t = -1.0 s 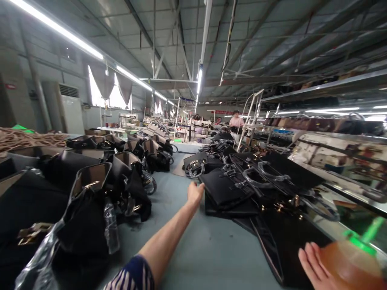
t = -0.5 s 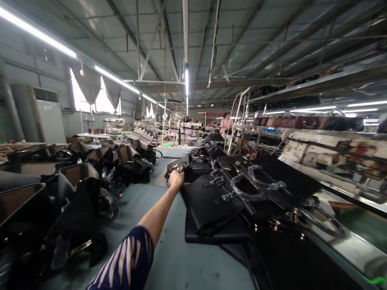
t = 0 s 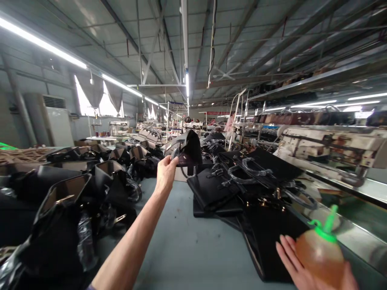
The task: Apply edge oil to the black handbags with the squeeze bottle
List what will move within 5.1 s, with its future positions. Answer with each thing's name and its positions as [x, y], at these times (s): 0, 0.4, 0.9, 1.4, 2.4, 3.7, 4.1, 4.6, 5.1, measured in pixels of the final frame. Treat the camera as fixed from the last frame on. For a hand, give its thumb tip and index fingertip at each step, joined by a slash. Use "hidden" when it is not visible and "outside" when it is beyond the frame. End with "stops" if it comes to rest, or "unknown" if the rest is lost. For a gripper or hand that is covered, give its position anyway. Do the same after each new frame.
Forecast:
squeeze bottle of amber oil with green nozzle: [320, 254] [323, 250] outside [275, 174] [235, 166] [257, 174] [255, 176] [254, 177] [271, 197]
black handbag with plastic-wrapped handles: [189, 151] [176, 150] [230, 256] [198, 269] [196, 253] [204, 260] outside outside [210, 283]
left hand: [177, 158]/[175, 165] [161, 159]/[159, 167] [181, 245]/[182, 252] [132, 266]/[136, 284] [146, 236]/[149, 247] outside/[205, 282] outside/[181, 285] outside [171, 265]/[177, 279]
right hand: [334, 254]/[305, 236] [336, 251]/[308, 236] outside/[373, 247] [288, 173]/[262, 172] [247, 159]/[233, 166] [272, 169]/[253, 172] [269, 169]/[251, 172] [270, 169]/[252, 172] [276, 184]/[256, 184]

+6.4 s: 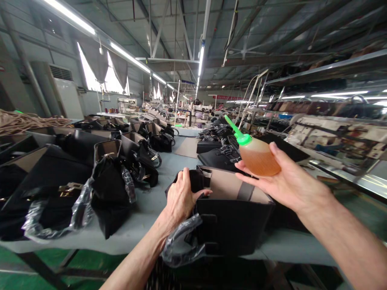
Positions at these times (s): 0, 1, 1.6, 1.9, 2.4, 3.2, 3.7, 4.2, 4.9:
squeeze bottle of amber oil with green nozzle: [258, 155] [328, 203] [334, 242] [337, 261] [326, 255] [323, 261] [323, 265] [324, 265] [331, 270]
black handbag with plastic-wrapped handles: [223, 211] [232, 222] outside outside [191, 288] [191, 289] outside outside [197, 281]
left hand: [208, 191]/[190, 174] [215, 170]/[211, 172] [220, 236]/[219, 245] [217, 240]/[218, 248] [216, 237]/[214, 244] [216, 239]/[214, 245] [216, 238]/[216, 246] [217, 234]/[216, 241] [218, 224]/[221, 232]
right hand: [268, 148]/[252, 148] [344, 183]/[313, 182] unknown

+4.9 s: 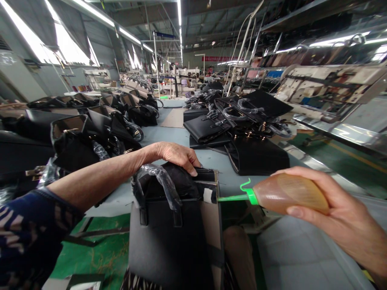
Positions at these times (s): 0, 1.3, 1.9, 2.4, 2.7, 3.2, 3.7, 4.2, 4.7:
squeeze bottle of amber oil with green nozzle: [287, 195] [280, 200] [278, 208] [275, 212] [275, 210] [272, 185] [266, 182] [258, 178] [246, 172]
black handbag with plastic-wrapped handles: [177, 222] [179, 215] [179, 208] [179, 202] [179, 195] [177, 161] [182, 153] [178, 162] [174, 174]
left hand: [196, 178]/[200, 185] [196, 171]/[194, 176] [195, 164]/[191, 170] [193, 160]/[189, 166] [191, 155]/[185, 159] [196, 126]/[190, 129] [202, 125]/[196, 129] [178, 148]/[185, 149] [173, 162]/[188, 151]
right hand: [285, 199]/[284, 174] [280, 208]/[277, 182] [276, 215]/[274, 189] [274, 220]/[272, 193] [272, 217]/[272, 192] [270, 187]/[274, 169] [266, 181]/[269, 168] [259, 177]/[264, 167] [245, 172]/[253, 162]

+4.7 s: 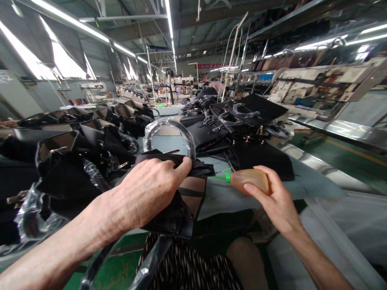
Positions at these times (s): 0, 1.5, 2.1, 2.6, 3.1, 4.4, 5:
squeeze bottle of amber oil with green nozzle: [248, 181] [246, 195] [245, 199] [248, 200] [246, 202] [252, 230] [254, 247]
black handbag with plastic-wrapped handles: [171, 192] [165, 208] [166, 211] [166, 212] [166, 214] [165, 217] [165, 217]
left hand: [168, 178]/[185, 164] [148, 222]/[180, 190] [151, 224]/[178, 194] [154, 223]/[177, 197] [154, 224]/[178, 197] [158, 225]/[177, 199] [161, 222]/[178, 197]
right hand: [247, 182]/[254, 169] [243, 197]/[249, 181] [244, 200]/[248, 186] [246, 197]/[249, 186] [244, 202]/[247, 188] [248, 233]/[249, 209] [250, 249]/[248, 218]

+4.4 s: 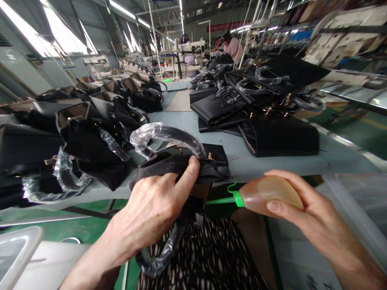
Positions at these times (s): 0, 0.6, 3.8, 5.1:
squeeze bottle of amber oil with green nozzle: [268, 196] [268, 209] hidden [234, 58]
black handbag with plastic-wrapped handles: [183, 177] [182, 178] [170, 112] hidden
left hand: [176, 184]/[193, 162] [179, 182]/[195, 161] [191, 98]/[196, 102] unknown
right hand: [265, 197]/[266, 178] [266, 211]/[264, 186] unknown

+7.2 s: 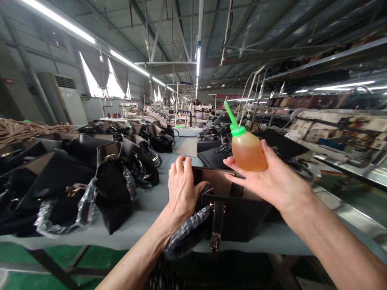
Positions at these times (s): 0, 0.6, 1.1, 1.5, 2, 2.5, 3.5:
squeeze bottle of amber oil with green nozzle: [248, 150] [246, 153] [247, 154] [249, 152] [262, 151] [279, 167] hidden
black handbag with plastic-wrapped handles: [223, 205] [223, 207] [222, 208] [223, 205] [228, 202] [225, 198] [200, 236]
left hand: [202, 181]/[192, 160] [207, 189]/[193, 185] [227, 176]/[205, 179] [213, 176]/[207, 177] [211, 167]/[212, 165] [215, 147]/[214, 154] [231, 198]/[221, 200]
right hand: [261, 141]/[240, 145] [259, 144]/[238, 148] [260, 144]/[240, 149] [263, 143]/[244, 148] [276, 145]/[254, 147] [286, 161]/[261, 161] unknown

